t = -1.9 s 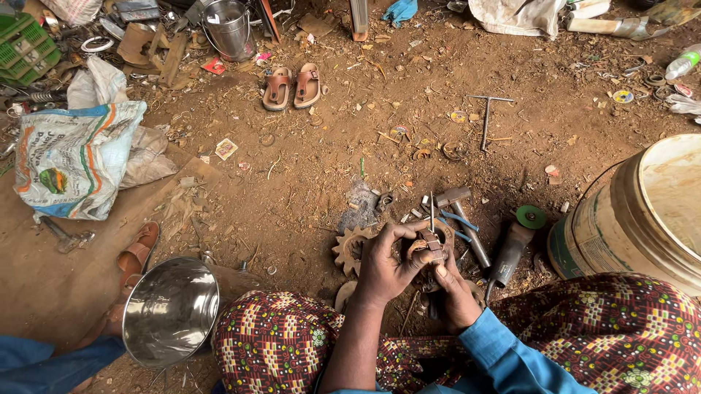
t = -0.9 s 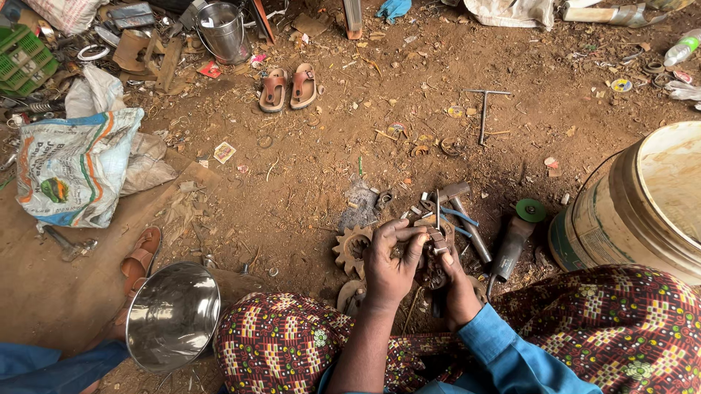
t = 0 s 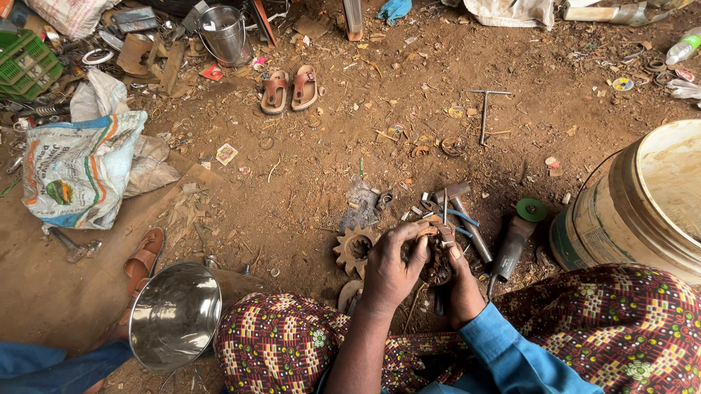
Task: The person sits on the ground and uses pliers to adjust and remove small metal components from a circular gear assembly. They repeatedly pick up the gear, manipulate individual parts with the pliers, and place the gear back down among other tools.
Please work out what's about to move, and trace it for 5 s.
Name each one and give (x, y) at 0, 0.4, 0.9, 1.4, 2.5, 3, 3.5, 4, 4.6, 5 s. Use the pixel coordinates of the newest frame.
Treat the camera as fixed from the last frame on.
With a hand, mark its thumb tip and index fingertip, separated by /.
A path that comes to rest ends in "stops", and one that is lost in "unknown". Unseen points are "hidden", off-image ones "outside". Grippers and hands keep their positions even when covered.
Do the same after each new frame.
round motor stator with copper coils: (437, 252) (436, 242) (413, 257) (401, 263) (401, 266) (406, 265) stops
blue-handled pliers: (460, 220) (460, 220) (460, 220) (460, 220) (460, 220) (460, 220) (439, 219) (443, 226) (439, 257) (440, 262)
long screwdriver with dark handle: (445, 225) (447, 226) (434, 292) hidden (428, 316) stops
left hand: (426, 240)/(414, 226) (418, 240)/(405, 217) (399, 241)/(397, 230) (393, 261)/(385, 264) (395, 276)/(386, 273) (403, 281)/(387, 278) (405, 282)/(389, 281) (402, 282)/(389, 273) (404, 275)/(394, 262) (400, 282)/(395, 259)
right hand: (453, 248)/(435, 234) (446, 248)/(441, 229) (429, 244)/(412, 263) (415, 261)/(411, 269) (412, 280)/(417, 261) (462, 236)/(470, 218) (458, 232)/(450, 224) (457, 241)/(455, 229) (465, 284)/(452, 266) (460, 284)/(449, 267)

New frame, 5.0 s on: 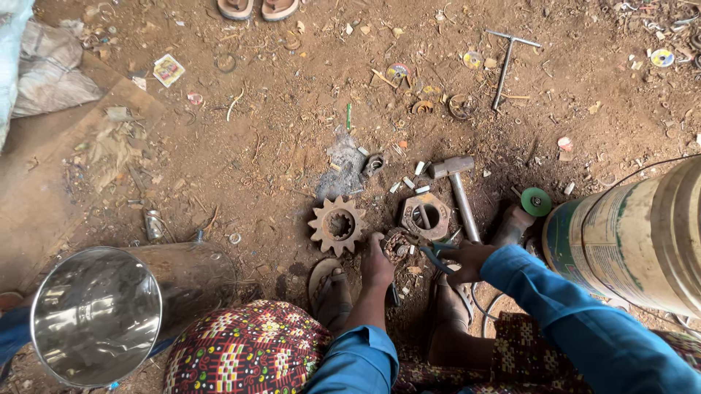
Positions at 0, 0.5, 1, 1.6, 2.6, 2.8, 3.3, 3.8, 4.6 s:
blue-handled pliers: (433, 253) (414, 257) (409, 267) (409, 272) (403, 264) (406, 255) (401, 257) (401, 264) (401, 278)
left hand: (383, 263)/(379, 236) (398, 247)/(385, 256) (413, 264)/(407, 271) (422, 264)/(394, 265) (419, 269)/(394, 266) (422, 267)/(388, 252) (426, 280)/(379, 250) (421, 279)/(383, 259) (424, 288)/(393, 273)
right hand: (453, 282)/(440, 255) (412, 288)/(437, 257) (394, 306)/(420, 261) (423, 267)/(409, 261) (416, 254)/(418, 250) (415, 255)/(414, 251) (405, 258)/(389, 266) (397, 289)/(392, 267) (392, 269)/(382, 270)

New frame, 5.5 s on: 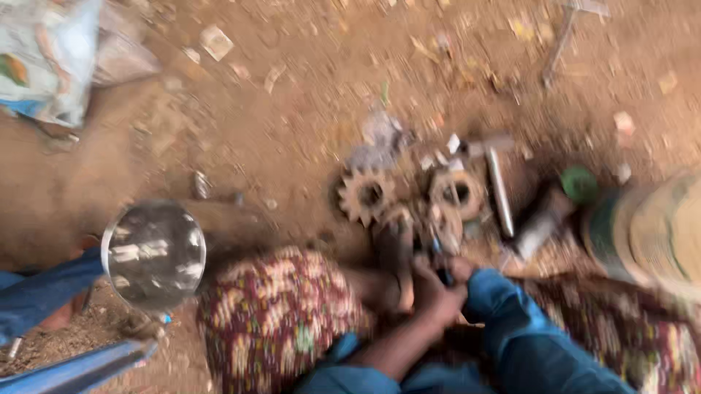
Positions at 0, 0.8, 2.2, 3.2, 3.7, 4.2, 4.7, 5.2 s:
round motor stator with copper coils: hidden hidden hidden (414, 184) (402, 145) (405, 137) (407, 148) (438, 220)
blue-handled pliers: (440, 268) outside outside (457, 214) (457, 214) (457, 214) (457, 214) hidden
long screwdriver with dark handle: hidden hidden (412, 234) (412, 234) (412, 234) (410, 229) (431, 228) (487, 227)
left hand: (456, 267)/(428, 246) (493, 330)/(478, 267) (410, 218)/(416, 183) (403, 170)/(397, 175) (367, 128)/(381, 130) (356, 115)/(378, 105) (339, 108)/(381, 108) (391, 160)/(429, 180)
right hand: (428, 244)/(419, 241) outside outside (435, 241)/(430, 221) (412, 269)/(400, 256) (413, 265)/(408, 253) (478, 167)/(471, 155) (471, 222)/(464, 201)

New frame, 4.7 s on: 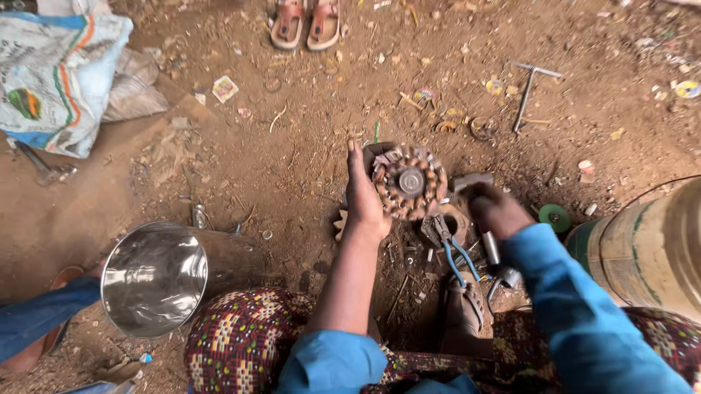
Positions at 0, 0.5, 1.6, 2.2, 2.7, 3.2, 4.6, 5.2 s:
round motor stator with copper coils: (410, 182) (440, 252) (409, 244) (430, 255) (429, 243) (429, 239) (425, 235) (415, 223)
long screwdriver with dark handle: (432, 258) (489, 252) (514, 277) (487, 262) (513, 275) (501, 270) (524, 253) (516, 263)
left hand: (349, 145)/(386, 146) (397, 192)/(430, 212) (357, 220)/(410, 207) (371, 205)/(440, 205) (375, 227)/(425, 200) (375, 224)/(420, 201) (376, 216)/(414, 189) (363, 209)/(410, 187)
right hand: (473, 202)/(466, 190) (470, 252)/(462, 232) (474, 264)/(466, 257) (474, 251)/(461, 254) (472, 256)/(459, 260) (467, 257)/(457, 257) (519, 241)/(499, 239) (522, 256)/(502, 247)

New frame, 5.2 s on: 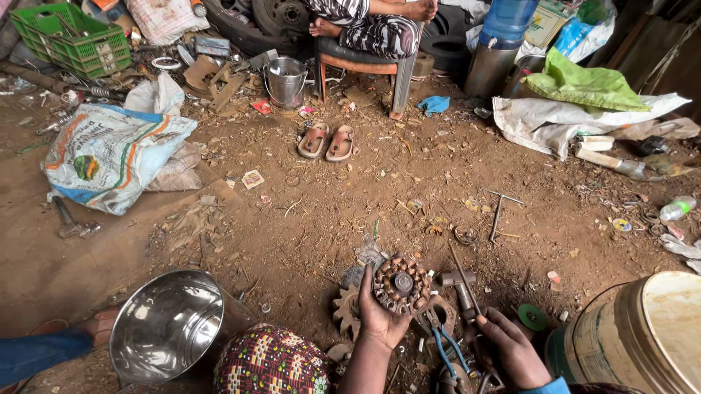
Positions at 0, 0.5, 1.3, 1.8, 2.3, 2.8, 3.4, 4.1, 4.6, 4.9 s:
round motor stator with copper coils: (402, 285) (398, 292) (387, 287) (393, 286) (393, 283) (399, 285) (393, 285) (402, 286) (387, 283) (403, 286)
long screwdriver with dark handle: (472, 298) (376, 389) (421, 367) (444, 355) (468, 342) (475, 338) (459, 338) (473, 351) (451, 338) (450, 340)
left hand: (366, 268)/(399, 259) (360, 278)/(388, 265) (351, 275)/(377, 263) (358, 271)/(387, 259) (364, 268)/(387, 260) (370, 266)/(395, 253) (364, 269)/(390, 256) (370, 269)/(398, 255) (354, 278)/(379, 253) (366, 276)/(391, 255)
right hand: (482, 321)/(468, 316) (421, 393)/(406, 377) (435, 386)/(420, 374) (448, 393)/(429, 374) (501, 378)/(490, 350) (513, 378)/(494, 343) (492, 382)/(475, 338) (495, 385)/(490, 359) (473, 364)/(469, 359) (464, 368)/(457, 370)

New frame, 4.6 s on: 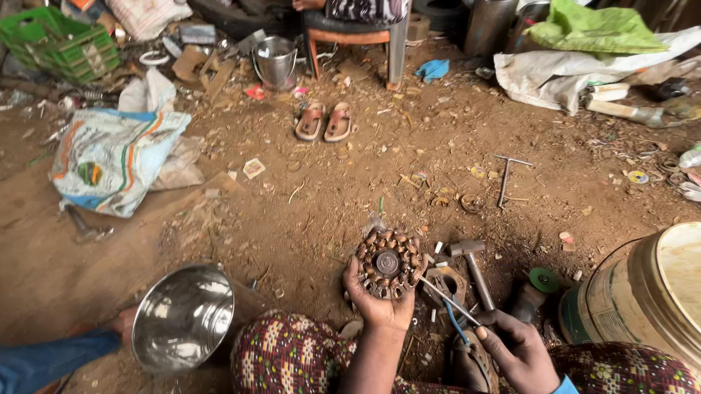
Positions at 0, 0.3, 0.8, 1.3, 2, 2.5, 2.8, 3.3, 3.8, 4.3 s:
round motor stator with copper coils: (389, 263) (405, 265) (406, 265) (407, 265) (398, 254) (418, 265) (421, 261) (414, 261) (400, 261) (394, 262)
long screwdriver with dark handle: (462, 310) (462, 311) (484, 318) (466, 310) (466, 287) (481, 305) (483, 300) (492, 284) (481, 286) (439, 300)
left hand: (354, 260)/(378, 233) (366, 258)/(392, 234) (374, 255)/(398, 230) (371, 263)/(401, 236) (363, 247)/(387, 220) (397, 280)/(411, 215) (420, 276)/(413, 223) (418, 274)/(405, 226) (392, 267)/(393, 225) (375, 266)/(393, 235)
right hand: (486, 334)/(482, 330) (477, 338)/(471, 340) (502, 339)/(500, 324) (478, 331)/(473, 346) (488, 301)/(485, 306) (499, 318)/(495, 326) (511, 310)/(500, 310) (519, 288)/(521, 306) (500, 287)/(491, 287) (451, 314)/(450, 333)

